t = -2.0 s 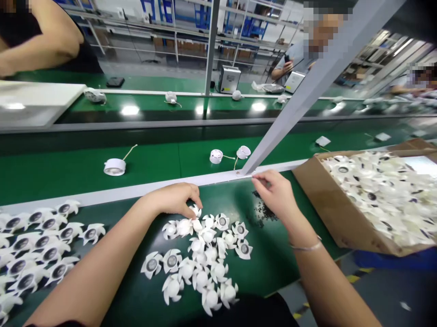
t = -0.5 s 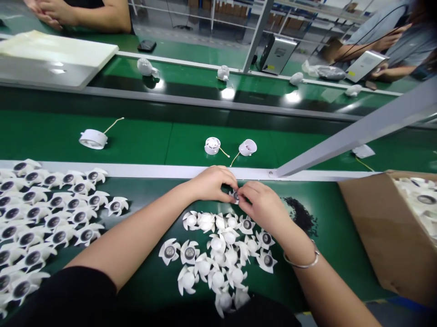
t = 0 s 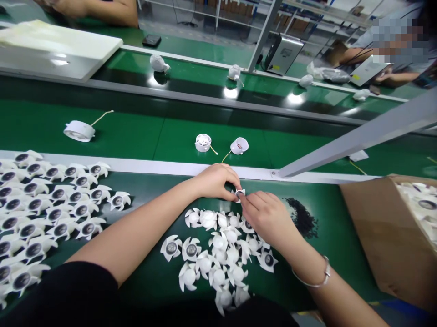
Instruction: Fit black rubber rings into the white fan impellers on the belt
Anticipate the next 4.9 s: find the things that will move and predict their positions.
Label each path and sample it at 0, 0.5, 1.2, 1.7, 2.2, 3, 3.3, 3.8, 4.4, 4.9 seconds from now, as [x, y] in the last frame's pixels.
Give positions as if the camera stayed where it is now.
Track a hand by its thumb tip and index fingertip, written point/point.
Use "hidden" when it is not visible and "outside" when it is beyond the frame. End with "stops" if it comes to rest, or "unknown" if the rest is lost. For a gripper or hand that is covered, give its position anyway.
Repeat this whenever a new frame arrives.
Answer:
round white fan housing with wire: [240, 145] [226, 144] [249, 195] [249, 192] [245, 148] stops
white fan impeller: hidden [235, 220] [235, 220] [235, 220] [235, 218] [239, 191] [239, 195] stops
round white fan housing with wire: [358, 155] [358, 155] [358, 155] [358, 155] [358, 155] [358, 155] [358, 155] [358, 155] [358, 155] [259, 146]
left hand: [238, 200]/[241, 193] [237, 201]/[242, 193] [243, 184]/[241, 179] [242, 186]/[243, 182] [240, 228]/[242, 218] [239, 199]/[240, 198] [240, 209]/[251, 192] [236, 202]/[252, 182] [235, 202]/[249, 184] [237, 206]/[248, 186]
right hand: [246, 204]/[241, 200] [238, 153]/[220, 145] [248, 204]/[243, 197] [244, 200]/[238, 196] [294, 194]/[295, 182] [283, 222]/[280, 222] [283, 216]/[282, 220] [242, 197]/[240, 198] [242, 204]/[238, 199] [262, 151]/[258, 134]

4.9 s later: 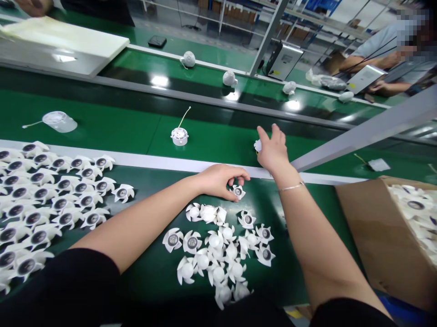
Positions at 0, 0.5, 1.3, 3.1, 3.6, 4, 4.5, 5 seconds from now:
round white fan housing with wire: [259, 146] [259, 190] [210, 132] stops
white fan impeller: [246, 219] [246, 219] [246, 219] [246, 219] [246, 219] [247, 219] [243, 198] [241, 195]
left hand: [237, 202]/[248, 182] [244, 175]/[243, 169] [239, 161]/[234, 155] [239, 162]/[233, 154] [249, 195]/[251, 189] [246, 224]/[254, 226] [244, 198]/[248, 199] [241, 200]/[244, 197]
right hand: [262, 151]/[258, 134] [257, 192]/[260, 185] [260, 180]/[266, 161] unknown

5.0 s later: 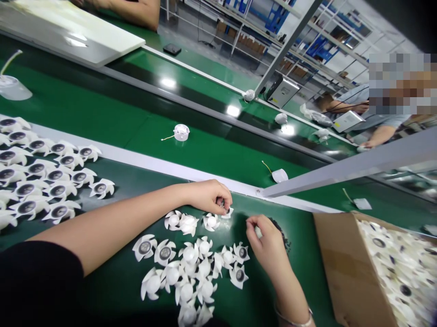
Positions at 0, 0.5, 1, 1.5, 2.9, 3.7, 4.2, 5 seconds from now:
round white fan housing with wire: [279, 175] [279, 175] [279, 175] [254, 181] [214, 198] [209, 192] [213, 153] [213, 153]
white fan impeller: [211, 222] [211, 222] [211, 222] [211, 222] [211, 222] [211, 222] [214, 220] [218, 205]
white fan impeller: hidden hidden hidden hidden [239, 311] [239, 311] [239, 311] [233, 301]
left hand: [224, 214]/[227, 211] [222, 212]/[228, 208] [222, 210]/[229, 207] [230, 203]/[233, 191] [234, 200]/[229, 197] [235, 201]/[226, 191] [217, 236]/[226, 223] [221, 219]/[225, 207]
right hand: [250, 224]/[247, 226] [230, 210]/[228, 211] [246, 200]/[240, 192] [247, 183]/[252, 175] [227, 216]/[228, 213] [236, 220]/[231, 212] [269, 228]/[265, 231] [232, 303]/[260, 266]

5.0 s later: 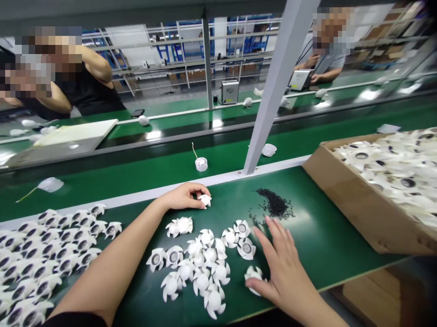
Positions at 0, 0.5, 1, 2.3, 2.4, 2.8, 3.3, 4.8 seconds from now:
round white fan housing with wire: [268, 150] [268, 150] [268, 150] [268, 150] [268, 150] [215, 170] [196, 199] [178, 156]
bunch of white fan impellers: [199, 262] [199, 262] [199, 262] [199, 262] [199, 262] [199, 262] [199, 262] [208, 265]
left hand: [207, 208]/[211, 198] [207, 208]/[210, 198] [201, 215]/[204, 206] [202, 210]/[207, 193] [202, 211]/[207, 192] [204, 197]/[207, 178] [202, 203]/[208, 185] outside/[195, 244]
right hand: [249, 278]/[256, 231] [255, 212]/[252, 214] [238, 197]/[239, 204] [214, 202]/[207, 201] [218, 185]/[209, 183] [215, 174]/[216, 167] [213, 204]/[207, 205] [224, 319]/[209, 237]

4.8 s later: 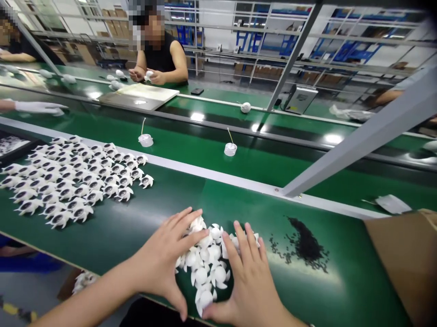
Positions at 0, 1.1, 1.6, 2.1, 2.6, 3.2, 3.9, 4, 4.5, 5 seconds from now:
round white fan housing with wire: [392, 203] [392, 203] [392, 203] [392, 203] [392, 203] [392, 203] [392, 203] [392, 203] [270, 179] [254, 197]
bunch of white fan impellers: [210, 257] [211, 234] stops
left hand: [186, 310]/[208, 232] [246, 203]/[251, 194] [248, 201]/[248, 195] [248, 203]/[249, 195] [244, 210]/[251, 196] [244, 205]/[247, 198] [242, 204]/[247, 198] [242, 204]/[247, 198] [238, 205]/[250, 193] [249, 193]/[248, 188]
right hand: [206, 314]/[223, 233] [282, 205]/[278, 206] [297, 230]/[295, 238] [279, 232]/[279, 241] [278, 228]/[277, 232] [251, 201]/[251, 203] [250, 199]/[254, 205] [251, 197]/[256, 198] [264, 182]/[263, 172] [248, 204]/[250, 192]

